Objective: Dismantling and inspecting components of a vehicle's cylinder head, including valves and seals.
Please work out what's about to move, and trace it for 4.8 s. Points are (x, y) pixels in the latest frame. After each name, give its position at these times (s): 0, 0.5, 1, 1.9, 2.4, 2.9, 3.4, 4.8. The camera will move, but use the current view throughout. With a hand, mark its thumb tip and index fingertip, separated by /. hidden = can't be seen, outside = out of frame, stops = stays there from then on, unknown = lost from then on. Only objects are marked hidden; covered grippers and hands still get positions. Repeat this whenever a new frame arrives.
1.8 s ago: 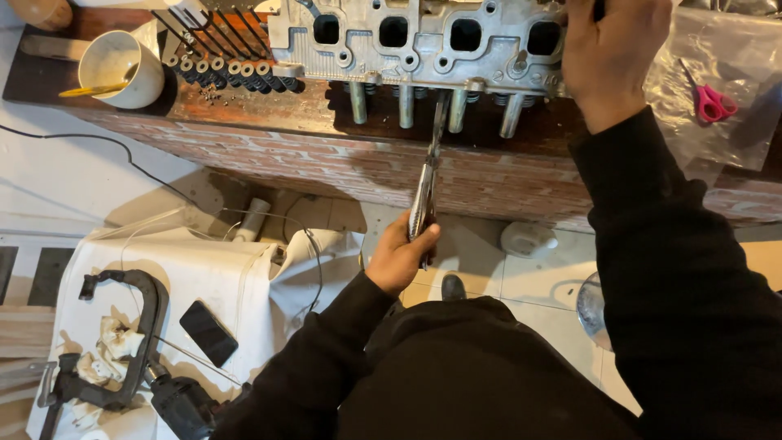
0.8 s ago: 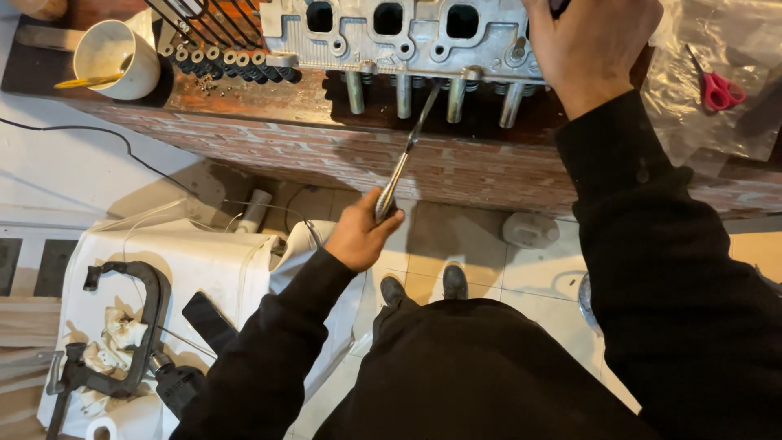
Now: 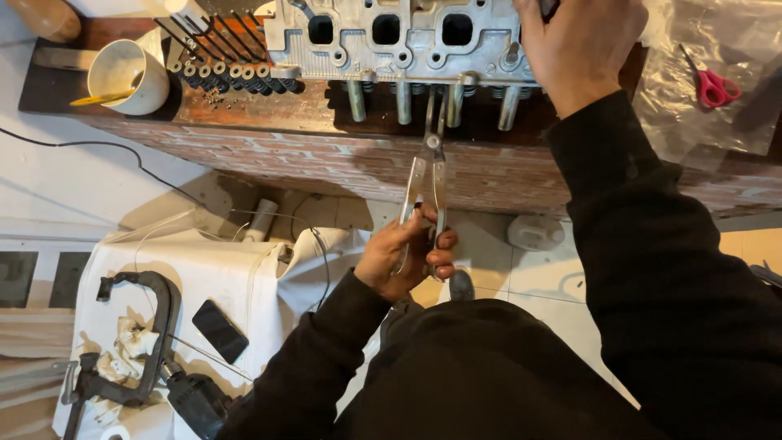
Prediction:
long metal valve seal pliers: (431, 169) (399, 264) (401, 256) (435, 168) (451, 158) (450, 154) (449, 158) (464, 249)
left hand: (416, 213)/(431, 216) (398, 323)/(400, 309) (348, 298)/(358, 263) (430, 231)/(431, 223) (456, 220)/(457, 217) (458, 216)/(462, 211) (459, 221)/(457, 217) (470, 306)/(471, 289)
right hand: outside (594, 33)/(593, 80) (494, 195)/(469, 218) (634, 43)/(599, 66) outside outside (492, 14)/(541, 19) (587, 12)/(602, 25)

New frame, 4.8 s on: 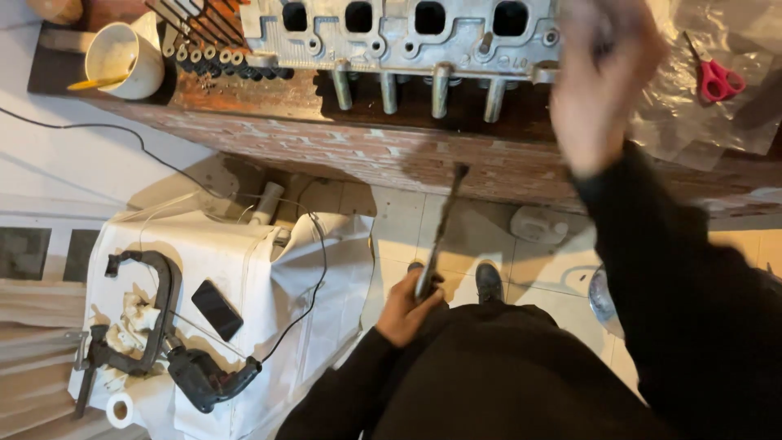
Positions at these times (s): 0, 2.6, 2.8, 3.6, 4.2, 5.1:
long metal valve seal pliers: (439, 238) (455, 163) (453, 162) (414, 246) (466, 177) (482, 170)
handful of small dark valve stem seals: hidden hidden hidden (492, 213) (588, 117) hidden
left hand: (441, 294)/(443, 277) (461, 220)/(462, 214) (450, 233)/(458, 226) (354, 289)/(364, 255) (470, 244)/(463, 235) (494, 219)/(490, 217)

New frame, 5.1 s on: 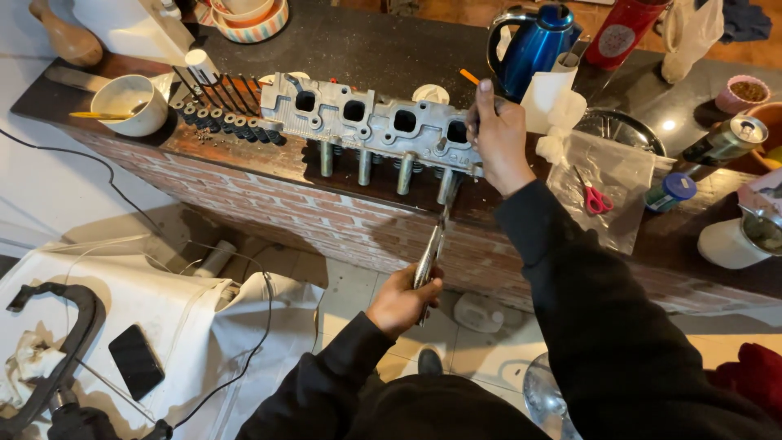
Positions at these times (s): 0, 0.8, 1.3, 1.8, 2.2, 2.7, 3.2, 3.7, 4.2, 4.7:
long metal valve seal pliers: (437, 238) (443, 239) (447, 244) (445, 237) (447, 246) (433, 242) (448, 292) (380, 273) (365, 251) (264, 250)
handful of small dark valve stem seals: hidden hidden hidden hidden hidden hidden hidden (458, 216) (444, 232) (423, 241)
left hand: (443, 280)/(440, 279) (447, 281)/(443, 287) (448, 289)/(445, 287) (446, 285)/(442, 285) (452, 291)/(447, 291) (434, 298)/(432, 292) (436, 345)/(438, 336) (328, 315)/(332, 290) (301, 289)/(306, 251) (282, 294)/(272, 296)
right hand: (488, 79)/(472, 122) (486, 88)/(467, 132) (492, 104)/(477, 126) (482, 91)/(470, 135) (474, 100)/(464, 142) (472, 105)/(464, 148) (469, 111)/(461, 152) (484, 168)/(457, 188) (458, 201)/(440, 212) (445, 197)/(408, 216)

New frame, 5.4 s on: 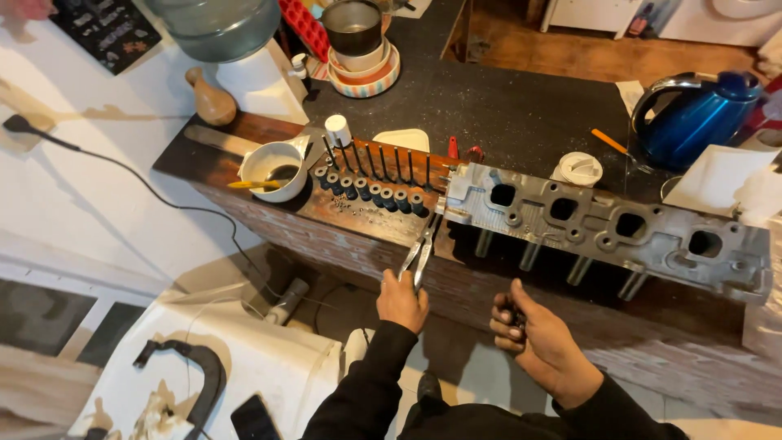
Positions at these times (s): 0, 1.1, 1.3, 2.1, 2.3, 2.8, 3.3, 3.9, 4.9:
long metal valve seal pliers: (423, 248) (426, 229) stops
handful of small dark valve stem seals: (517, 318) (530, 312) (558, 331) (616, 361) (613, 360) (608, 350) (612, 347) (617, 348) (655, 368)
left hand: (419, 291)/(408, 280) (471, 235)/(465, 232) (471, 227)/(472, 222) (484, 227)/(481, 226) (483, 223)/(482, 225) (509, 228)/(513, 229) (509, 225)/(516, 227) (534, 240)/(528, 238) (588, 243)/(586, 247)
right hand: (522, 279)/(499, 302) (538, 280)/(516, 300) (567, 298)/(541, 318) (628, 328)/(600, 348) (625, 326)/(596, 344) (622, 317)/(592, 335) (623, 313)/(596, 332) (629, 316)/(602, 334) (673, 329)/(638, 346)

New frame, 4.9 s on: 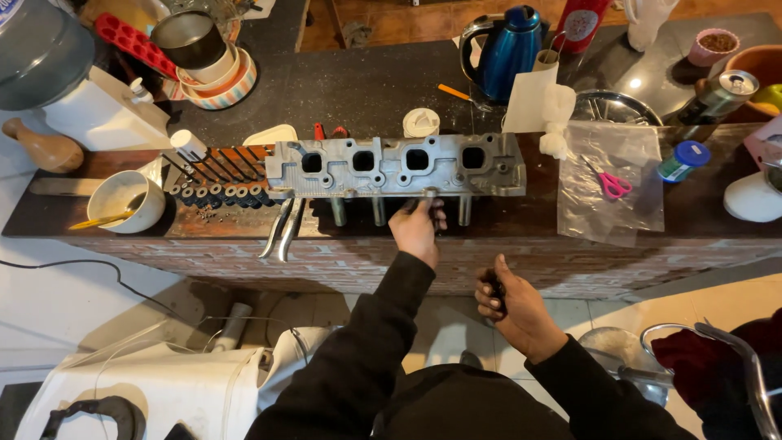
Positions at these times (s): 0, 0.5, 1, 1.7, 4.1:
handful of small dark valve stem seals: (496, 290) (508, 287) (519, 287) (533, 290) hidden
left hand: (429, 198)/(431, 202) (443, 207)/(444, 213) (450, 192)/(454, 197) (464, 232)/(469, 241) outside
right hand: (502, 252)/(481, 276) (512, 250)/(491, 274) (525, 252)/(508, 277) (560, 254)/(516, 264) unknown

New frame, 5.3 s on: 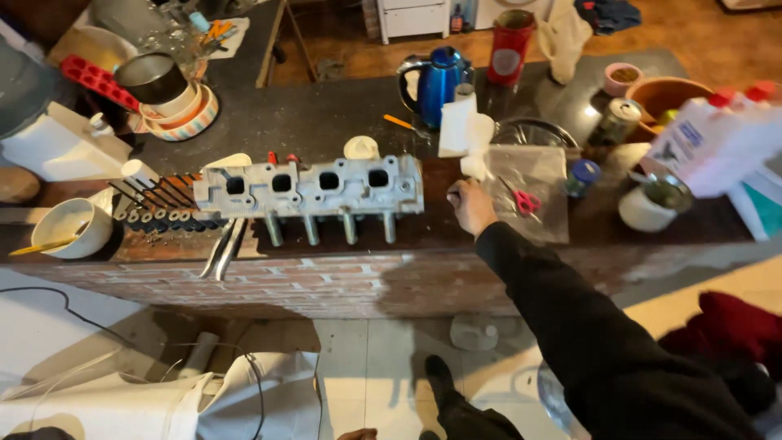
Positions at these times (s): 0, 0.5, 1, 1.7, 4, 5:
crumpled stained white paper towel: hidden hidden hidden hidden (174, 383) (283, 326)
left hand: (369, 424)/(373, 422) (365, 340)/(369, 341) (347, 306)/(354, 309) (325, 310)/(333, 312) (211, 390)/(201, 386) (281, 344)/(275, 323)
right hand: (448, 199)/(451, 196) (452, 194)/(452, 184) (451, 200)/(449, 180) (495, 198)/(500, 177) (143, 368)/(132, 370) (296, 315)/(282, 314)

